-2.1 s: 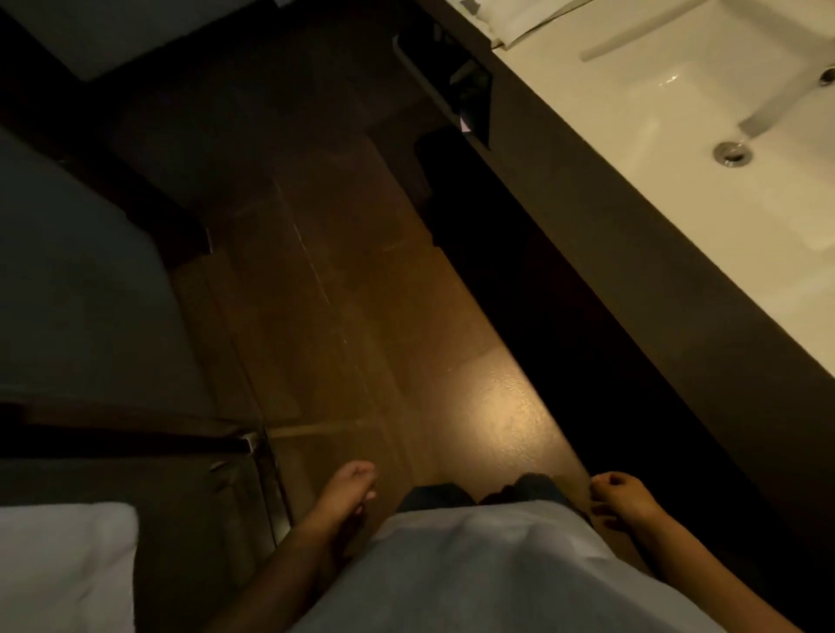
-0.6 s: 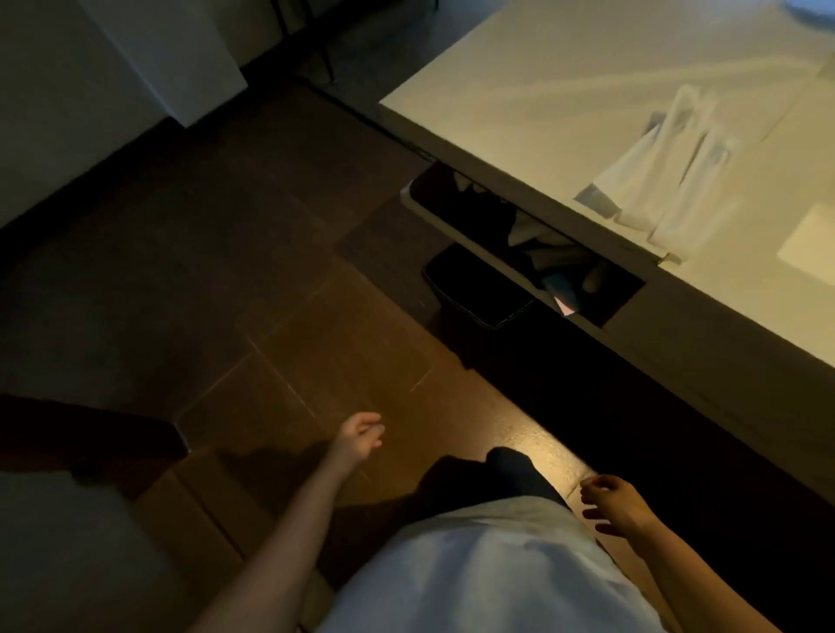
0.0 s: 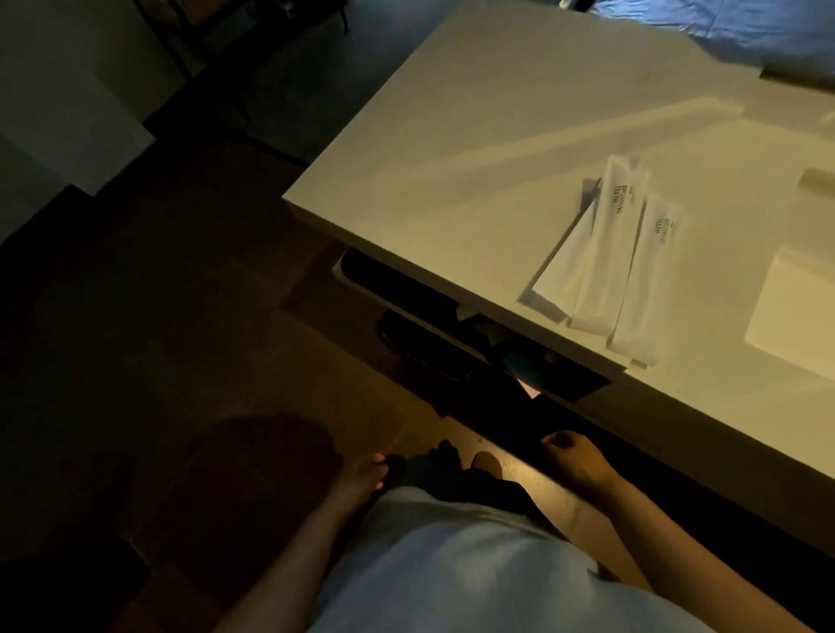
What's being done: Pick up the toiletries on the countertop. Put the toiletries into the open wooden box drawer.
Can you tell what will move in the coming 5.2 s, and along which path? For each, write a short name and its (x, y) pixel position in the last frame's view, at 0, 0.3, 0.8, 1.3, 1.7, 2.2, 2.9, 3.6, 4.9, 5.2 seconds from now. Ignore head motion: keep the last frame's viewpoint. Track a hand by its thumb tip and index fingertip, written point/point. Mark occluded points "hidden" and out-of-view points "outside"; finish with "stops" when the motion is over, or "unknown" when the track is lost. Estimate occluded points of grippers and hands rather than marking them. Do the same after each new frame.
white toothbrush packet: (565, 268) (565, 268) (565, 268) (581, 259) (583, 259) (582, 262) (576, 238) (664, 529) outside outside
white toothbrush packet: (648, 281) (648, 281) (648, 281) (625, 266) (648, 284) (626, 290) (637, 290) outside outside outside
white toothbrush packet: (609, 245) (609, 245) (609, 245) (617, 235) (623, 251) (626, 227) (661, 207) outside outside outside
left hand: (381, 471)/(378, 463) (390, 430)/(391, 422) (548, 230)/(545, 229) (582, 262)/(577, 258) (579, 261)/(583, 254) (585, 262)/(583, 255) (564, 249)/(563, 248) (635, 516)/(633, 513) outside outside
right hand: (547, 449)/(542, 451) (538, 438)/(536, 432) (617, 266)/(669, 257) (608, 274)/(638, 264) (627, 289)/(669, 276) (621, 281)/(627, 274) (638, 280)/(637, 276) outside outside outside

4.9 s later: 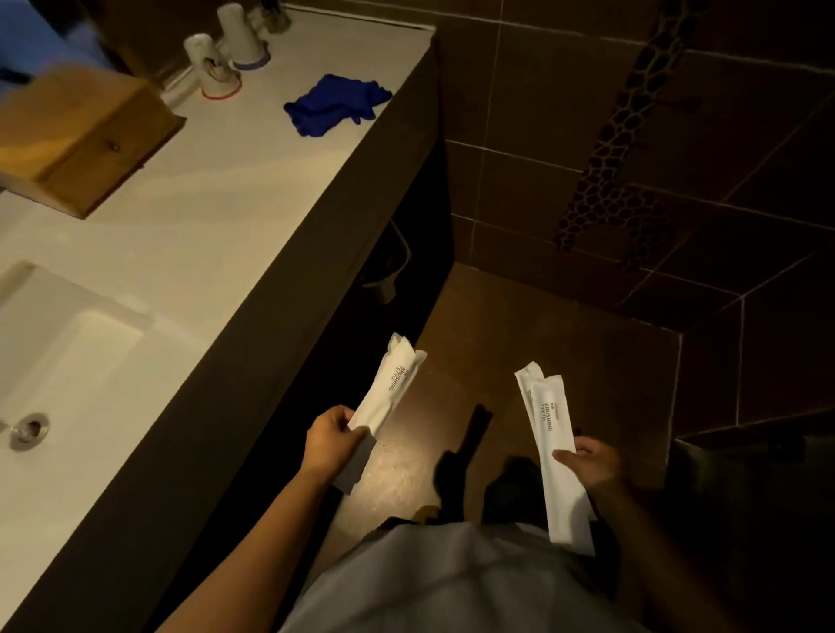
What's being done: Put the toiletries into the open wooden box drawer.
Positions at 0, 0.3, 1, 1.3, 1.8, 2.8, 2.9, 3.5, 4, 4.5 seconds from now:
white toothbrush packet: (380, 407) (399, 371) (387, 322) (383, 234) (270, 87) (263, 90) (261, 99) (252, 74) (249, 82) (249, 82)
white toothbrush packet: (561, 459) (567, 352) (504, 265) (481, 228) (364, 88) (290, 79) (287, 89) (287, 75) (281, 92) (281, 92)
white toothbrush packet: (531, 398) (524, 304) (459, 230) (440, 181) (334, 19) hidden hidden hidden hidden hidden
left hand: (365, 427)/(358, 425) (398, 388)/(391, 386) (388, 327)/(382, 324) (380, 235)/(375, 236) (270, 68)/(268, 66) (290, 92)/(267, 73) (290, 106)/(271, 84) (253, 82)/(240, 67) (50, 126)/(30, 112) (53, 129)/(35, 123)
right hand: (551, 459)/(559, 454) (560, 345)/(561, 342) (496, 251)/(496, 251) (473, 214)/(474, 209) (354, 67)/(352, 48) (288, 66)/(279, 46) (283, 84)/(265, 58) (262, 82)/(253, 65) (126, 131)/(142, 145) (121, 149)/(116, 165)

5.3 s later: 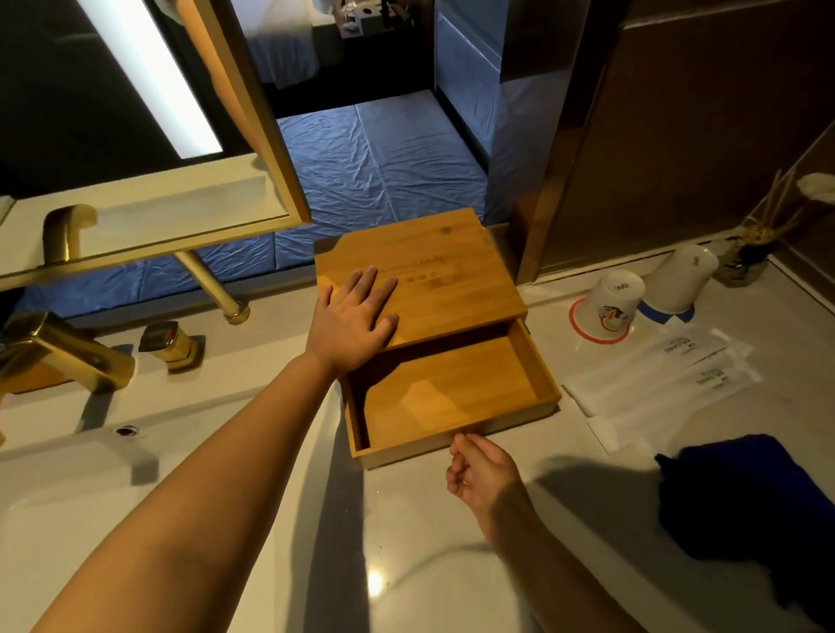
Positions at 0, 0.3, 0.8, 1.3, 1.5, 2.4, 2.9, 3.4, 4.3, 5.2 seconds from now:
white toothbrush packet: (642, 365) (642, 365) (642, 365) (642, 365) (642, 365) (642, 365) (642, 365) (643, 372) (429, 402) (448, 397)
wooden box drawer: (450, 392) (456, 403) (455, 405) (458, 433) (460, 432) stops
right hand: (453, 442)/(448, 455) (460, 455)/(451, 470) (461, 453)/(453, 472) (470, 509)/(460, 532) (478, 505)/(466, 527) (543, 501)/(544, 516) (626, 382)/(603, 357) (627, 377)/(612, 366) (421, 430)/(406, 416) (431, 451)/(423, 392)

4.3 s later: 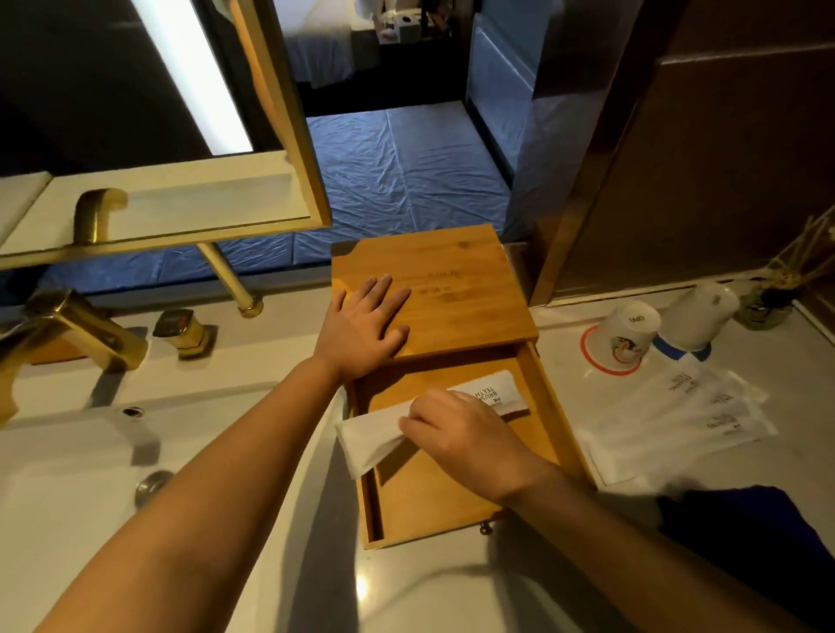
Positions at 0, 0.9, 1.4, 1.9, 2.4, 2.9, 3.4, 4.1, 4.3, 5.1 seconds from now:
white toothbrush packet: (431, 416) (449, 412) (440, 381) stops
white toothbrush packet: (685, 437) (685, 437) (685, 437) (685, 437) (685, 437) (685, 437) (671, 413) (466, 427) (451, 424) (449, 424)
right hand: (420, 444)/(406, 428) (428, 465)/(426, 405) (429, 420)/(436, 370) (425, 418)/(437, 369) (513, 439)/(516, 425) (693, 484)/(671, 440) (683, 425)/(680, 421) (468, 462)/(456, 444) (456, 447)/(442, 431) (429, 470)/(434, 418)

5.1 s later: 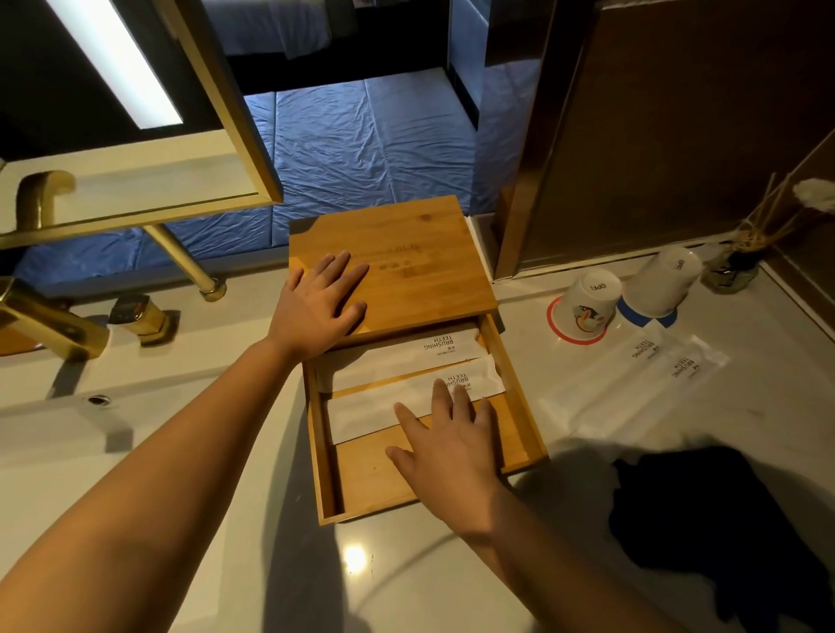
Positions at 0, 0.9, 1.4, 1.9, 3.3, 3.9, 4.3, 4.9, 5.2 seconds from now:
white toothbrush packet: (612, 375) (612, 375) (612, 375) (614, 371) (421, 426) stops
white toothbrush packet: hidden hidden hidden hidden (649, 394) (649, 394) (649, 394) (658, 401) (627, 408)
right hand: (387, 445)/(395, 394) (373, 439)/(362, 390) (607, 384)/(585, 361) (618, 399)/(608, 376) (400, 452)/(387, 430) (383, 487)/(398, 434) (431, 460)/(430, 415) (642, 407)/(622, 389) (603, 417)/(592, 386)

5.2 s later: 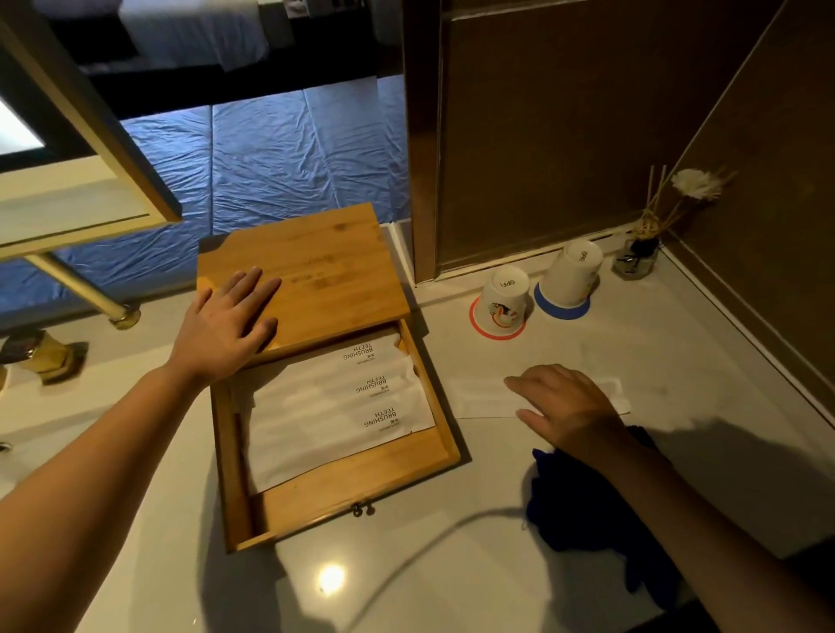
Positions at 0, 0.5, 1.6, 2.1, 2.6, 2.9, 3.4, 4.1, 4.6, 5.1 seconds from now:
white toothbrush packet: (538, 398) (536, 396) (336, 468) (340, 476) (333, 485) (329, 485) (346, 475) stops
wooden box drawer: (334, 433) (334, 433) (334, 433) (334, 433) (334, 433) (334, 433) (341, 429) (342, 425) (335, 397) (333, 368)
right hand: (518, 409)/(508, 380) (538, 401)/(525, 382) (369, 517)/(339, 494) (341, 507)/(354, 485) (332, 458)/(347, 401) (332, 455)/(346, 403) (369, 491)/(347, 516) (348, 500)/(335, 520) (338, 443)/(323, 462) (327, 384)/(312, 403)

